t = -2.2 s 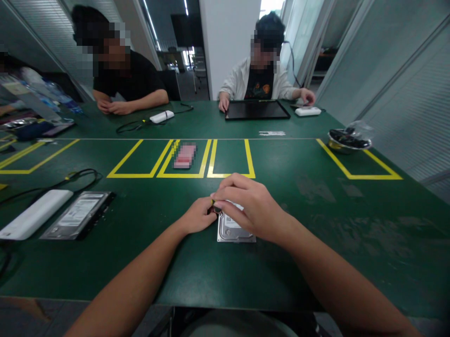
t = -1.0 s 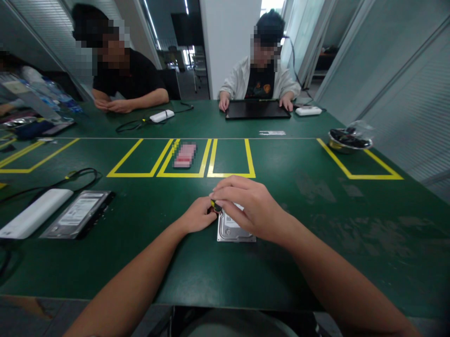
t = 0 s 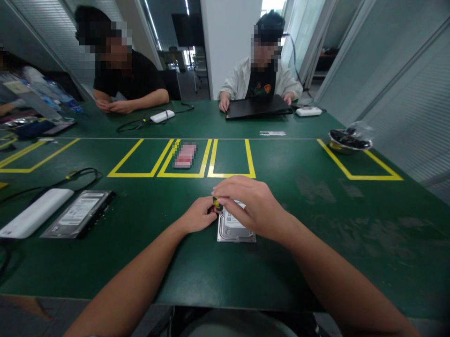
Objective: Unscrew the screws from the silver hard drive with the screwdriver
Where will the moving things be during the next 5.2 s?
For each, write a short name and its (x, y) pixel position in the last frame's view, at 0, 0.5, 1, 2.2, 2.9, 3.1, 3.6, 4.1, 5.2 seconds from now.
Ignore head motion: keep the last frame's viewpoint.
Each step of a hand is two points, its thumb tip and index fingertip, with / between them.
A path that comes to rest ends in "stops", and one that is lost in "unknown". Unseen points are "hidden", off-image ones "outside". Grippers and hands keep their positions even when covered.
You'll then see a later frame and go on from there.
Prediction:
black and yellow screwdriver: (217, 204) (219, 205) (218, 204) (229, 197) (239, 207) (241, 212) (241, 213) (248, 218) (244, 217)
right hand: (223, 200)/(213, 199) (221, 201)/(213, 200) (225, 201)/(212, 201) (226, 204)/(220, 196) (242, 210)/(243, 207) (245, 217)/(246, 212) (247, 216)/(249, 210) (254, 224)/(258, 221) (250, 223)/(250, 221)

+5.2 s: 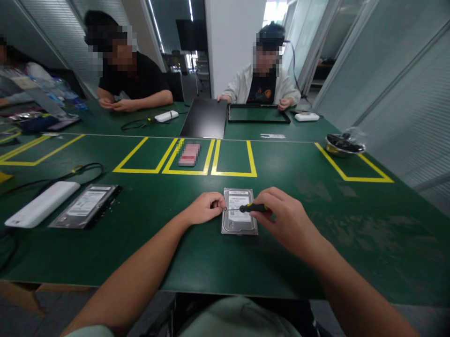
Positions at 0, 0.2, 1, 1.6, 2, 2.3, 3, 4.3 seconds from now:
black and yellow screwdriver: (250, 208) (260, 198) (250, 204) (250, 205) (255, 212) (251, 208) (235, 196) (224, 188)
right hand: (255, 213)/(255, 211) (265, 203)/(267, 198) (255, 207)/(254, 203) (256, 207)/(257, 204) (262, 214)/(264, 211) (257, 211)/(258, 208) (237, 199)/(234, 194) (228, 183)/(217, 182)

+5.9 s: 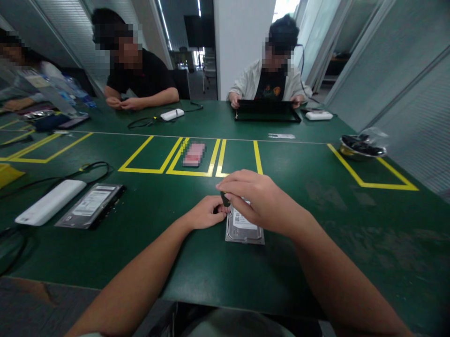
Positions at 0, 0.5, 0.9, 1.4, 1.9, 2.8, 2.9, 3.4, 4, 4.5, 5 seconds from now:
black and yellow screwdriver: (226, 198) (233, 193) (230, 196) (229, 195) (229, 197) (232, 197) stops
right hand: (229, 196)/(217, 193) (224, 194)/(224, 191) (228, 189)/(224, 191) (232, 191)/(221, 188) (232, 195)/(222, 193) (229, 197)/(228, 193) (230, 196)/(228, 193) (234, 194)/(225, 196) (233, 197)/(226, 195) (234, 195)/(224, 194) (238, 195)/(229, 193)

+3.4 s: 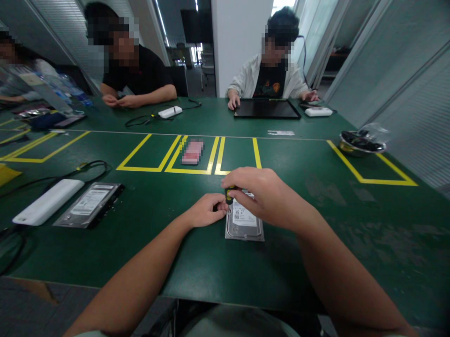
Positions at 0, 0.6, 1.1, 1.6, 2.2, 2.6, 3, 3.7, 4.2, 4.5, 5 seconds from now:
black and yellow screwdriver: (229, 196) (230, 195) (230, 195) (232, 195) (262, 183) (279, 183) (274, 192) (278, 190) stops
right hand: (233, 191)/(224, 193) (232, 193)/(225, 192) (233, 192)/(223, 191) (237, 191)/(228, 190) (263, 181)/(259, 178) (281, 185)/(283, 185) (276, 200)/(275, 190) (280, 202)/(277, 196) (270, 218)/(256, 201) (268, 221)/(251, 203) (263, 223)/(249, 206)

